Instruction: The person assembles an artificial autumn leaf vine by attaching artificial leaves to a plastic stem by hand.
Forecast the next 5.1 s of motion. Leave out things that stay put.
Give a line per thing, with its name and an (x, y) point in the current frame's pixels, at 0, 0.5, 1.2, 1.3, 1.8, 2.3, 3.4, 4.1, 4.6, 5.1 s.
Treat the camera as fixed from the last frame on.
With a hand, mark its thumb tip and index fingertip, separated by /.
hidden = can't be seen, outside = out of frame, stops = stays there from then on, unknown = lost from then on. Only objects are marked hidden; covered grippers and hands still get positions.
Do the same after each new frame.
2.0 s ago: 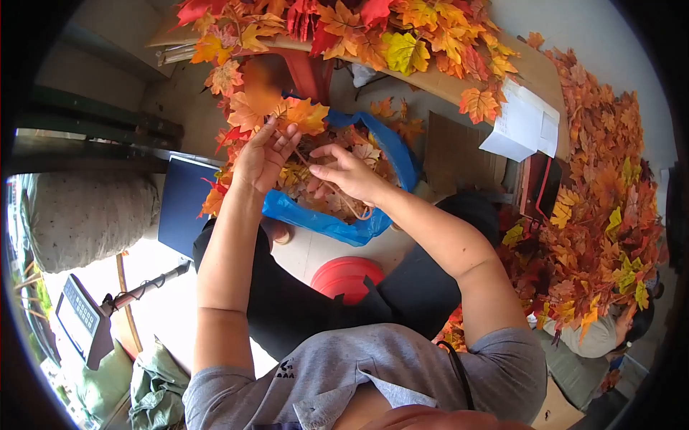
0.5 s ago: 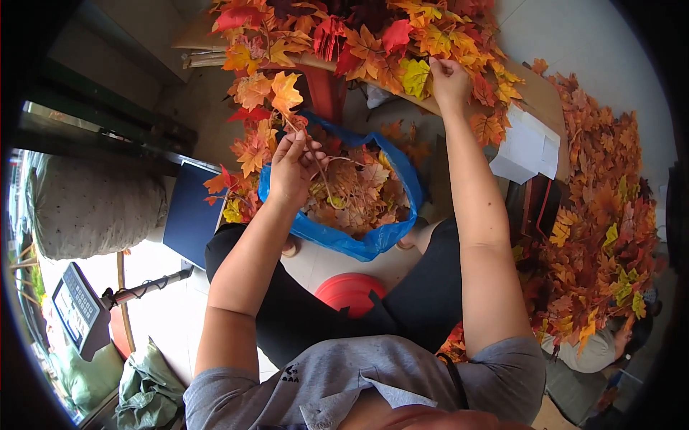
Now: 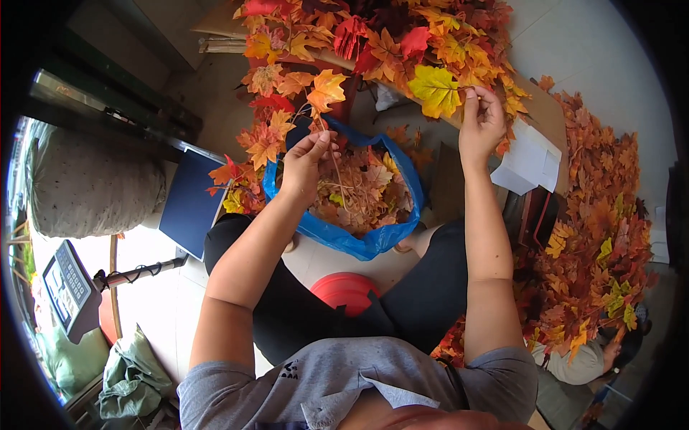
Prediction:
artificial autumn leaf vine: (280, 127) (290, 132) (292, 126) (297, 124) (296, 119) (292, 122) (290, 123) (284, 126) (281, 131) (282, 132)
yellow-green maple leaf sprig: (435, 89) (354, 186) (357, 178) (369, 176) (366, 146) (366, 132) (378, 136) (375, 142) stops
golden yellow maple leaf sprig: hidden hidden hidden hidden hidden hidden (480, 28) (494, 53) (361, 210) (361, 205)
left hand: (324, 135)/(331, 136) (343, 142)/(352, 147) (352, 152)/(358, 155) (352, 155)/(357, 157) (343, 146)/(352, 150) (331, 133)/(343, 134) (342, 134)/(355, 142) (345, 139)/(357, 148) (356, 146)/(360, 154) (357, 146)/(361, 155)
right hand: (471, 91)/(471, 89) (368, 163)/(365, 153) (370, 164)/(368, 156) (369, 162)/(368, 156) (476, 32)/(482, 32) (482, 33)/(487, 35) (486, 12)/(487, 12) (508, 33)/(501, 30) (376, 177)/(374, 173) (373, 170)/(383, 166)

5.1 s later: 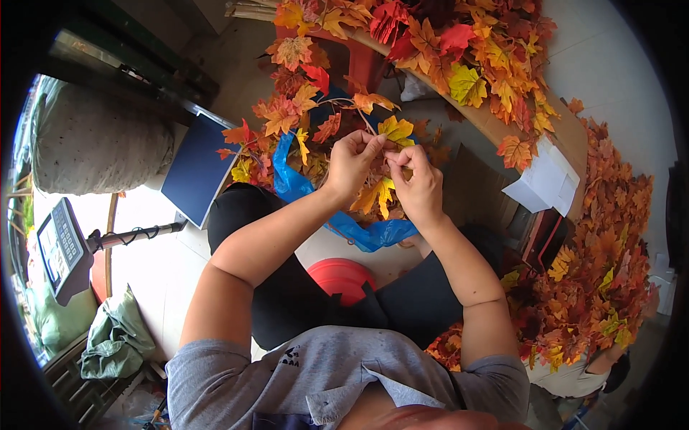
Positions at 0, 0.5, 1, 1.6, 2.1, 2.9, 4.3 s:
artificial autumn leaf vine: (304, 107) (306, 109) (310, 105) (319, 105) (325, 108) (317, 99) (323, 99)
yellow-green maple leaf sprig: (396, 131) (396, 131) (402, 129) (409, 126) (407, 147) (361, 93) (390, 117)
golden yellow maple leaf sprig: (376, 196) (375, 193) (385, 151) (363, 171) (372, 149) (383, 120) hidden
red-orange veined maple leaf sprig: (515, 152) (515, 152) (515, 152) (515, 152) (515, 152) (523, 137) (394, 178)
left hand: (380, 134)/(382, 144) (382, 137)/(383, 147) (362, 121)/(370, 133) (367, 147)/(392, 117) (381, 157)/(385, 174) (350, 118)/(362, 121) (377, 136)/(378, 145)
right hand: (393, 161)/(404, 160) (392, 158)/(406, 160) (427, 134)/(435, 134) (393, 175)/(389, 181) (397, 158)/(402, 165) (515, 130)/(534, 132) (394, 156)/(396, 149)

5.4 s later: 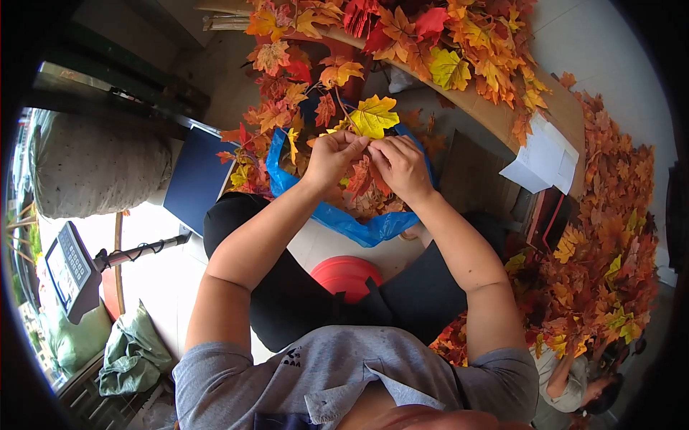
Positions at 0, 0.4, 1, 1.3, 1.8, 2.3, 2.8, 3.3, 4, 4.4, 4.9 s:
artificial autumn leaf vine: (299, 105) (300, 104) (288, 111) (292, 111) (293, 100) (284, 98) (279, 99) (275, 100) (281, 103) (285, 109) (296, 111)
yellow-green maple leaf sprig: (374, 116) (373, 118) (372, 122) (371, 124) (336, 125) hidden hidden hidden hidden hidden hidden
red-orange veined maple leaf sprig: (364, 177) (349, 138) (339, 116) (354, 104) (334, 85) (328, 84) (350, 99) (349, 105) (363, 116) hidden hidden
purple and red maple leaf sprig: hidden hidden hidden hidden hidden hidden hidden (421, 7) outside (379, 171) (379, 169)
left hand: (364, 138)/(364, 142) (334, 128)/(349, 126) (322, 118)/(338, 115) (359, 136)/(370, 138) (306, 109)/(313, 107) (302, 104)/(308, 106) (326, 106)/(330, 107) (327, 108)/(331, 110) (342, 108)/(345, 112) (349, 116)/(354, 119) (360, 127)/(368, 127)
right hand: (375, 150)/(377, 143) (399, 125)/(373, 121) (390, 137)/(382, 148) (386, 135)/(381, 143) (373, 133)/(372, 127) (456, 8)/(460, 5) outside outside outside (388, 135)/(386, 125) (382, 139)/(383, 133)

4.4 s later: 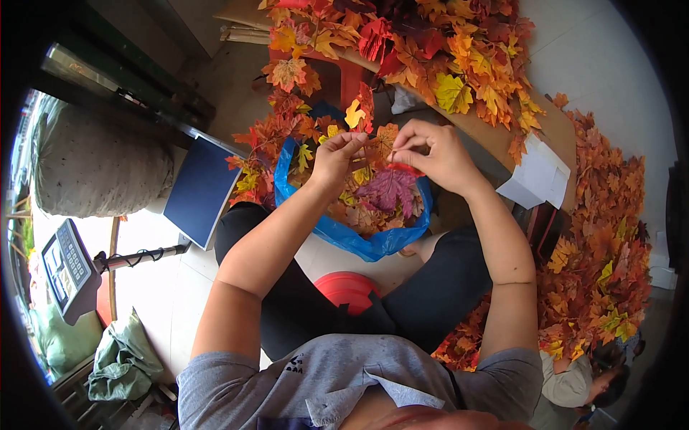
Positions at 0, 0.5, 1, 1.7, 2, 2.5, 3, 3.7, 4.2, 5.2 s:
artificial autumn leaf vine: (299, 125) (311, 128) (313, 131) (314, 131) (314, 131) (311, 131) (311, 131) (313, 125) stops
purple and red maple leaf sprig: (390, 187) (387, 185) (387, 178) (388, 183) (388, 182) (392, 171) (396, 163) (379, 145) (380, 147) hidden
orange maple leaf sprig: hidden hidden hidden hidden hidden hidden (519, 146) (516, 143) (510, 144) (387, 186)
left hand: (360, 135)/(363, 138) (370, 145)/(377, 146) (369, 154)/(375, 156) (366, 146)/(375, 147) (368, 148)/(376, 149) (366, 146)/(373, 149) (385, 164)/(385, 168) (353, 149)/(360, 147) (365, 152)/(363, 155) (376, 158)/(377, 155)
right hand: (399, 153)/(398, 144) (391, 158)/(392, 152) (390, 161)/(389, 153) (394, 161)/(391, 152) (392, 162)/(390, 154) (385, 155)/(386, 148) (383, 151)/(383, 148) (528, 131)/(534, 133) (523, 130)/(524, 133) (394, 161)/(396, 155)

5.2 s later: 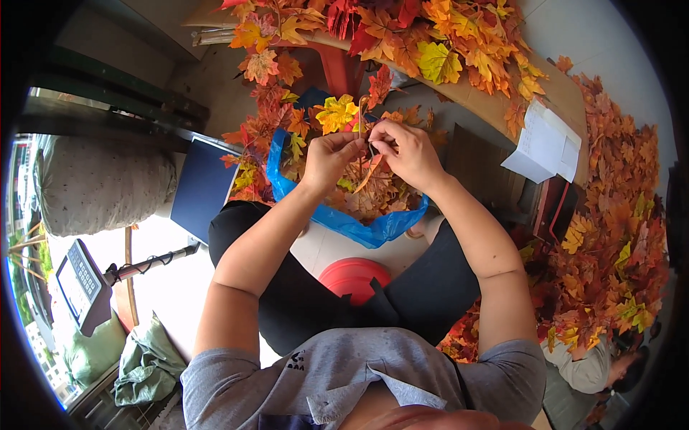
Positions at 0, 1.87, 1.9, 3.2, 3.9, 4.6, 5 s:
artificial autumn leaf vine: (293, 118) (286, 121) (286, 120) (287, 121) (283, 118) (283, 114) (278, 114)
purple and red maple leaf sprig: hidden (370, 122) (370, 121) (368, 120) (349, 112) (335, 103) (329, 102)
orange maple leaf sprig: (369, 172) (366, 178) (365, 176) (376, 167) (364, 127) (356, 116) (349, 113)
left hand: (361, 141)/(364, 138) (349, 139)/(354, 134) (348, 138)/(353, 133) (353, 142)/(357, 140) (338, 125)/(339, 128) stops
right hand: (379, 143)/(380, 136) (369, 147)/(379, 146) (368, 146)/(379, 146) (368, 141)/(378, 137) (374, 147)/(377, 142) (454, 48)/(466, 55) (449, 44)/(458, 50)

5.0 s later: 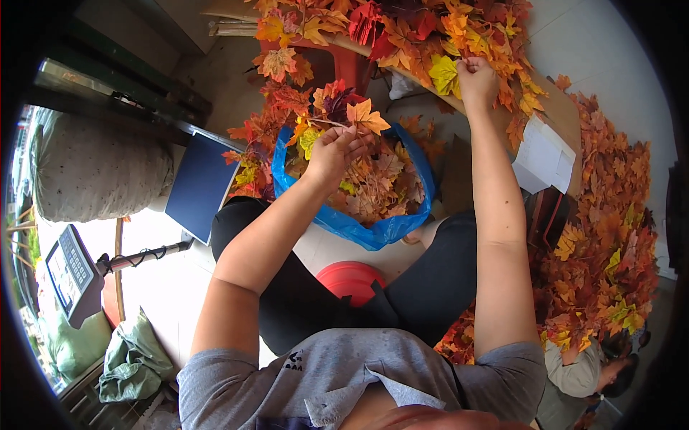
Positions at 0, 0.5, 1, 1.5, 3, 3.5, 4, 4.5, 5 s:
artificial autumn leaf vine: (293, 112) (287, 117) (299, 112) (298, 111) (302, 128) (296, 130) (287, 126) stops
purple and red maple leaf sprig: (343, 104) (346, 103) (366, 101) (367, 102) hidden hidden hidden hidden hidden
orange maple leaf sprig: (366, 116) (367, 119) (383, 121) (384, 122) hidden hidden hidden hidden hidden
yellow-green maple leaf sprig: (446, 74) (422, 131) (386, 178) (381, 180) (369, 110) (338, 106) (342, 106) (349, 104) (356, 106)
peach and coral maple leaf sprig: hidden hidden hidden hidden hidden hidden hidden (527, 39) (398, 185)
left hand: (351, 126)/(354, 131) (352, 127)/(353, 131) (369, 132)/(367, 139) (371, 136)/(367, 140) (359, 122)/(373, 119) (342, 115)/(349, 119) (340, 120)/(350, 123) (351, 123)/(357, 130) (367, 124)/(370, 129)
right hand: (458, 59)/(467, 65) (444, 106)/(441, 95) (394, 147)/(392, 141) (389, 147)/(388, 144) (395, 137)/(390, 148) (362, 165)/(357, 168) (501, 62)/(497, 59) (533, 43)/(539, 47) (418, 162)/(413, 159)

